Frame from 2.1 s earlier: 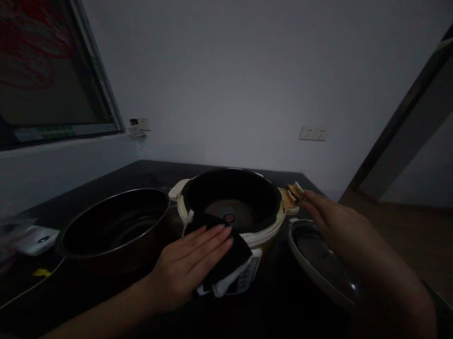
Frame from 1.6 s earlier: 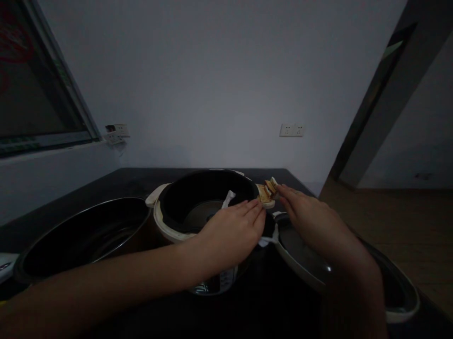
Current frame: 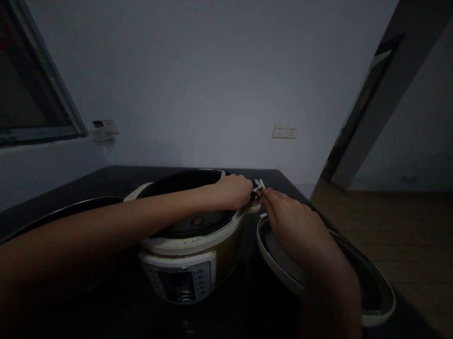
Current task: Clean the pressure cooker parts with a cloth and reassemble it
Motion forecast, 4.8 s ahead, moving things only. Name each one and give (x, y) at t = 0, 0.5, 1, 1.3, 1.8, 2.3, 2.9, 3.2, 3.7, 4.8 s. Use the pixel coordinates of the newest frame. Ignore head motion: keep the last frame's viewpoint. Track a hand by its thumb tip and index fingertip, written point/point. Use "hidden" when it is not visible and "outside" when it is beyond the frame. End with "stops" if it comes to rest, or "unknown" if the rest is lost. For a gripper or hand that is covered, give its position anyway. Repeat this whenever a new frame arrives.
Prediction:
black and grey cloth: (253, 189) (254, 194) (227, 191) (258, 216) (240, 227) (240, 264) (230, 251) (228, 274) (214, 300) (227, 275)
gold and white pressure cooker body: (190, 235) (189, 240) (190, 240) (194, 235) (193, 234) (193, 235) (193, 238) (183, 249) (181, 249) (181, 245)
left hand: (248, 193)/(244, 195) (250, 215)/(249, 215) (255, 216)/(256, 218) (251, 229)/(258, 216) (242, 263)/(251, 243) (227, 282)/(243, 265) (230, 281)/(243, 259) (221, 292)/(235, 275) (196, 312)/(214, 303) (211, 302)/(230, 288)
right hand: (267, 202)/(259, 193) (273, 207)/(261, 194) (271, 205)/(262, 198) (269, 203)/(266, 202) (265, 203)/(265, 201) (264, 204)/(265, 202) (264, 207)/(262, 193) (241, 240)/(227, 216) (233, 253)/(220, 221) (237, 261)/(221, 221)

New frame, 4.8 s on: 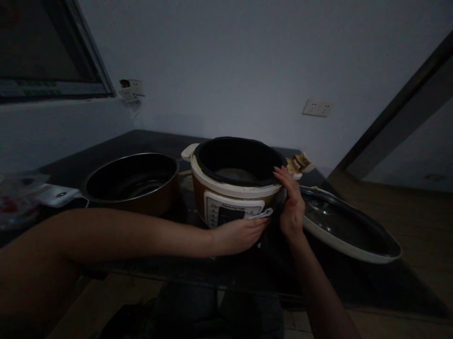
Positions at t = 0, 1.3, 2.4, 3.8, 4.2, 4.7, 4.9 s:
black and grey cloth: (262, 220) (265, 203) (210, 188) (199, 198) (202, 214) stops
left hand: (250, 234)/(263, 230) (257, 219)/(273, 214) (227, 198)/(209, 168) (205, 202)/(193, 182) (209, 216)/(196, 199) (209, 219)/(197, 203) (207, 221)/(201, 208)
right hand: (292, 200)/(273, 174) (294, 199)/(274, 175) (275, 192)/(272, 174) (272, 192)/(273, 172) stops

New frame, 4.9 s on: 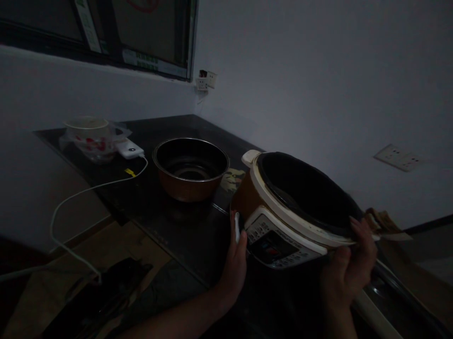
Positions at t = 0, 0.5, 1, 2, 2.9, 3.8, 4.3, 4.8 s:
black and grey cloth: (236, 225) (262, 202) (257, 204) (268, 203) (252, 199) (248, 201) (235, 201) (241, 184)
left hand: (244, 234)/(237, 215) (274, 208)/(272, 175) (266, 221)/(263, 191) (279, 219)/(273, 186) (253, 206)/(248, 183) (252, 200)/(246, 183) (234, 204)/(235, 193) (242, 189)/(245, 177)
right hand: (345, 247)/(355, 222) (320, 223)/(312, 203) (288, 203)/(297, 220) (304, 216)/(306, 226) (310, 220)/(310, 227) (327, 234)/(320, 238) (333, 234)/(326, 234) (323, 233)/(314, 223)

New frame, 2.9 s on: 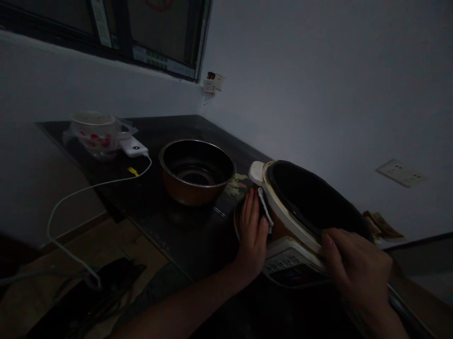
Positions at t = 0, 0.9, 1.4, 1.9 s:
black and grey cloth: (260, 209) (255, 210) (239, 208) (248, 191)
gold and white pressure cooker body: (304, 226) (309, 235) (304, 231) (302, 229)
left hand: (262, 218)/(257, 193) (261, 211)/(254, 191) (239, 212)/(240, 200) (250, 197)/(252, 185)
right hand: (323, 237)/(321, 243) (339, 253)/(331, 256) (346, 254)/(338, 252) (338, 253)/(326, 241)

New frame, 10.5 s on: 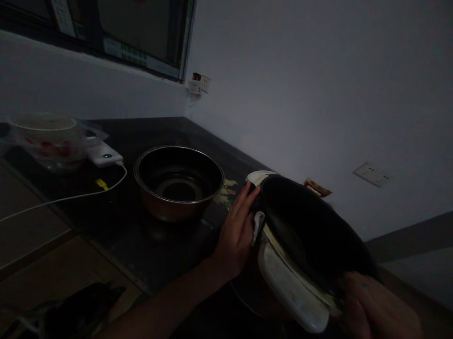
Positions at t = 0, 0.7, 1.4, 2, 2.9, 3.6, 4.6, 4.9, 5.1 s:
black and grey cloth: (255, 222) (250, 275) (230, 240) (211, 244) (314, 319) (338, 292) (332, 270) (329, 290) (336, 291)
gold and white pressure cooker body: hidden (296, 245) (291, 236) (335, 261) (322, 256) (298, 244) (298, 255) stops
left hand: (251, 215)/(256, 189) (253, 279)/(245, 242) (241, 248)/(230, 210) (220, 255)/(214, 228) (375, 273)/(368, 249) (347, 269)/(331, 246) (326, 287)/(318, 260) (333, 281)/(318, 261) (328, 274)/(318, 261)

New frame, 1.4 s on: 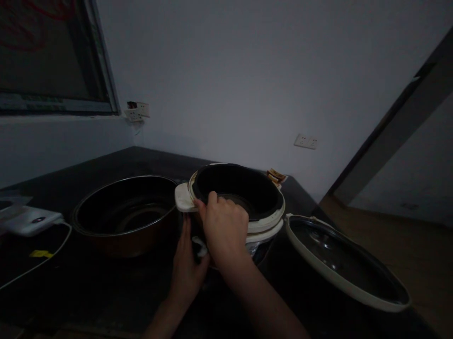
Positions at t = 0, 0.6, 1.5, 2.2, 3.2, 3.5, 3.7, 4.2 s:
black and grey cloth: (196, 243) (178, 255) (288, 271) (290, 240) (285, 226) (277, 242) (278, 240) (264, 256)
gold and white pressure cooker body: (237, 215) (245, 218) (252, 219) (243, 219) (243, 227) (243, 224) stops
left hand: (209, 245)/(189, 217) (186, 260)/(180, 240) (288, 213)/(285, 200) (281, 220)/(271, 209) (262, 240)/(259, 223) (263, 233)/(259, 224) (260, 229)/(258, 224) (266, 230)/(252, 228)
right hand: (200, 201)/(211, 207) (222, 250)/(210, 230) (294, 282)/(287, 273) (289, 253)/(286, 235) (292, 229)/(285, 216) (270, 256)/(285, 237) (272, 254)/(288, 233) (254, 272)/(273, 250)

